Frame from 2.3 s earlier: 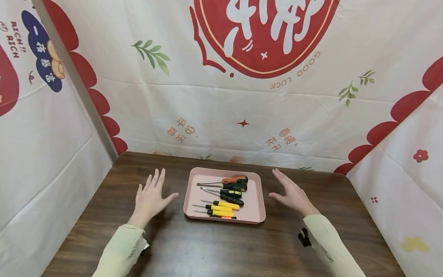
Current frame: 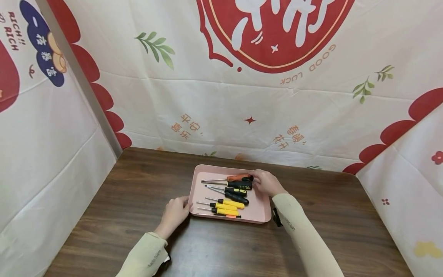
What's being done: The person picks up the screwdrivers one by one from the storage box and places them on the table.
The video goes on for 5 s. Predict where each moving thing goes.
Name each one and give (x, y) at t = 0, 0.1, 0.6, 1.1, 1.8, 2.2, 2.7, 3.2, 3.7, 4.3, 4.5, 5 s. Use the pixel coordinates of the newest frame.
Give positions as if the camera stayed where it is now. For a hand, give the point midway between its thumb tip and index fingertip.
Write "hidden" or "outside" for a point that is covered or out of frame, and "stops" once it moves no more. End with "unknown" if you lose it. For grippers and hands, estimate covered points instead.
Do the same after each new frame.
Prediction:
orange-handled screwdriver: (232, 178) (232, 178) (232, 178) (232, 178) (232, 177) (232, 177) (232, 177) (231, 175) (233, 173) (240, 170) (242, 170) (248, 169)
right hand: (258, 177) (258, 178) (257, 177) (257, 178) (255, 180) (254, 179) (254, 179) (254, 177) (256, 174) (263, 172) (266, 172) (273, 171)

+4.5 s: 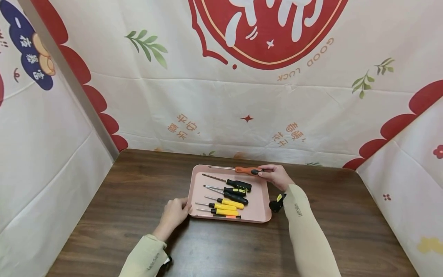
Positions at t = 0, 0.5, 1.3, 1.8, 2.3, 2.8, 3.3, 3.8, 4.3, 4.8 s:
orange-handled screwdriver: (240, 169) (246, 169) (264, 167) (282, 167) (295, 171) (301, 175) (302, 179) (298, 179) (295, 178) (295, 176)
right hand: (265, 171) (272, 170) (289, 169) (309, 171) (324, 177) (332, 180) (332, 184) (328, 184) (325, 184) (324, 183)

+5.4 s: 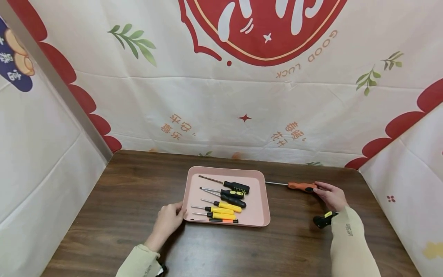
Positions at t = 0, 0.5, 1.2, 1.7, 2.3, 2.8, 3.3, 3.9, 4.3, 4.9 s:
right hand: (319, 185) (320, 186) (319, 186) (320, 183) (312, 165) (286, 162) (265, 170) (252, 176) (247, 180) (245, 184)

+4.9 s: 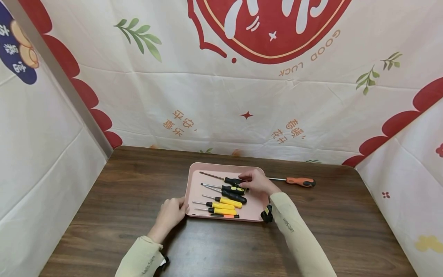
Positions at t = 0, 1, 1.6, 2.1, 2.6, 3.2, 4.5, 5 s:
black screwdriver with yellow-dotted grip: (228, 181) (228, 181) (228, 181) (229, 180) (232, 176) (241, 172) (271, 172) (284, 176)
right hand: (246, 181) (246, 182) (246, 182) (247, 180) (251, 178) (260, 174) (292, 174) (306, 179)

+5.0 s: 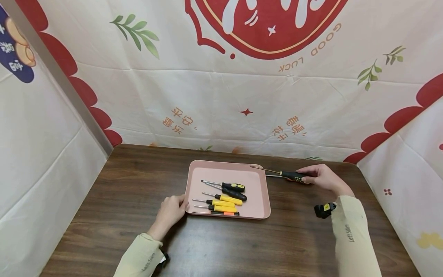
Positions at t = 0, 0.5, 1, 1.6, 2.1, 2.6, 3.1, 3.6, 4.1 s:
black screwdriver with yellow-dotted grip: (284, 174) (293, 179) (300, 181) (297, 186) (295, 187) stops
right hand: (307, 176) (315, 181) (321, 184) (319, 189) (315, 191) (313, 191) (312, 191) (312, 190) (318, 190)

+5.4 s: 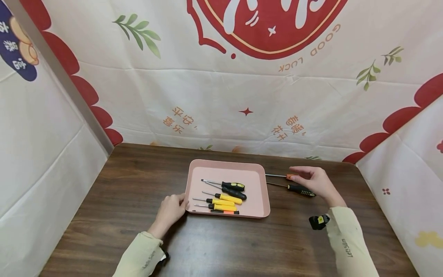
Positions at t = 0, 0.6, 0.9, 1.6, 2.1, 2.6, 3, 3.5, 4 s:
right hand: (297, 173) (269, 174) (258, 174) (244, 179) (243, 183) stops

